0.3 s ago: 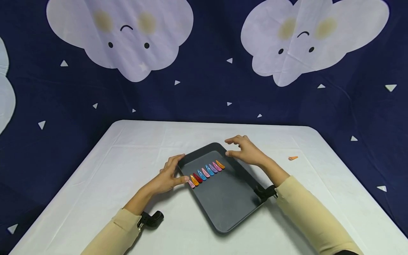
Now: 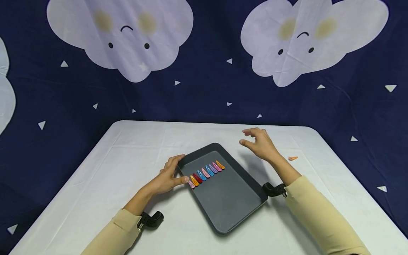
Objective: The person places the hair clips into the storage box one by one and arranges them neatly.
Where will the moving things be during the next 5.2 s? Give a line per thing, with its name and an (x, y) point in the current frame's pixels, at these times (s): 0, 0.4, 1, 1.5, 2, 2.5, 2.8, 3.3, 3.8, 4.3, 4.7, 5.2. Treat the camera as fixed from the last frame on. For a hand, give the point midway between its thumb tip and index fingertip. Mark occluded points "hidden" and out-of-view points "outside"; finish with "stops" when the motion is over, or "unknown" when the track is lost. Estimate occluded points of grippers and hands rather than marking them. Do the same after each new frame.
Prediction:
orange hair clip: (293, 158) (293, 158) hidden hidden hidden (294, 158) (295, 157) (295, 157) (294, 157) (287, 151) (277, 146) (263, 141)
right hand: (242, 137) (260, 135) (279, 140) (290, 145) (294, 153) (295, 156) (296, 157) (295, 158) (294, 157) (287, 150) (277, 145) (263, 141)

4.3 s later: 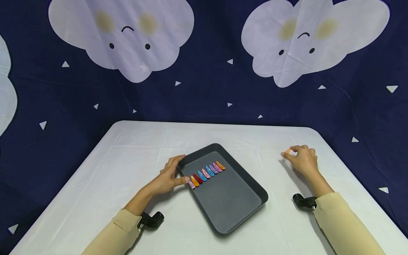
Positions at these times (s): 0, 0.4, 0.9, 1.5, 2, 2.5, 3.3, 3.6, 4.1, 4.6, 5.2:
orange hair clip: (288, 152) (277, 147) (263, 141) (246, 140) (234, 145) (227, 152) (224, 159) (225, 160) stops
right hand: (288, 151) (278, 145) (264, 141) (245, 141) (233, 146) (226, 152) (223, 160) (223, 161) stops

